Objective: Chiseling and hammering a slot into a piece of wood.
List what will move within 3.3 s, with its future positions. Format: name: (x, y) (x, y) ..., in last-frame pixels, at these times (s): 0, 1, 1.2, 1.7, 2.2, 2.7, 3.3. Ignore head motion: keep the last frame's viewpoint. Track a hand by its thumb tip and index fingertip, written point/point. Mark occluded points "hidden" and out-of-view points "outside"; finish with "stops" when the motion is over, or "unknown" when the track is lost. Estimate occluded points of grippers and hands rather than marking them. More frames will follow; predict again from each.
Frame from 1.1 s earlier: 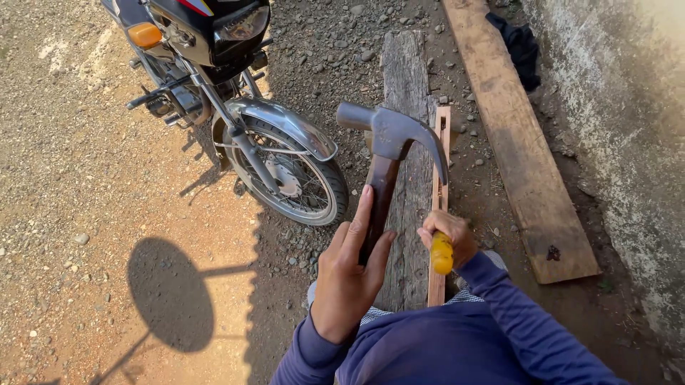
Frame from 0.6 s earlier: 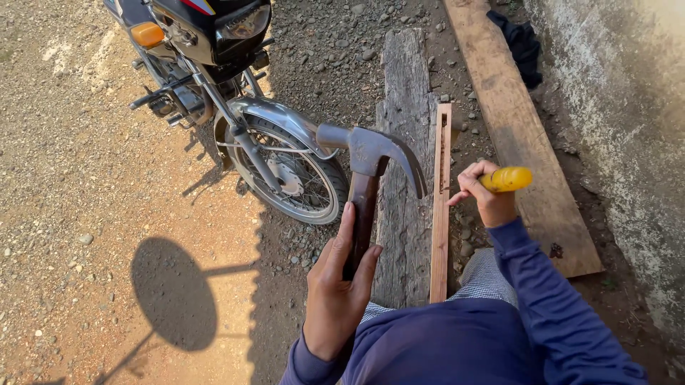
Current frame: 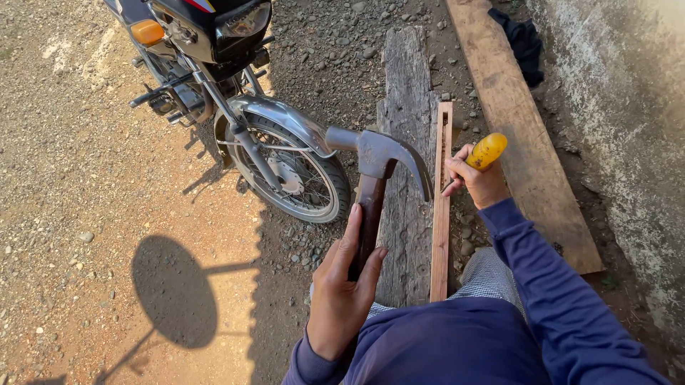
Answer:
claw hammer with dark wooden handle: (370, 191) (377, 188) (376, 188) (381, 188) (392, 184) (442, 159) (438, 168)
yellow-handled chisel: (477, 160) (462, 156) (461, 157) (460, 157) (457, 152) (456, 164) (453, 171)
left hand: (381, 253)/(355, 205) (386, 256)/(360, 204) (385, 255)/(360, 205) (389, 256)/(364, 204) (397, 253)/(373, 200) (435, 223)/(428, 170) (428, 229)/(422, 178)
right hand: (450, 160)/(458, 166) (436, 156)/(444, 165) (437, 158)/(443, 164) (438, 159)/(441, 160) (428, 161)/(429, 163) (427, 167)/(432, 175) (422, 169)/(429, 178)

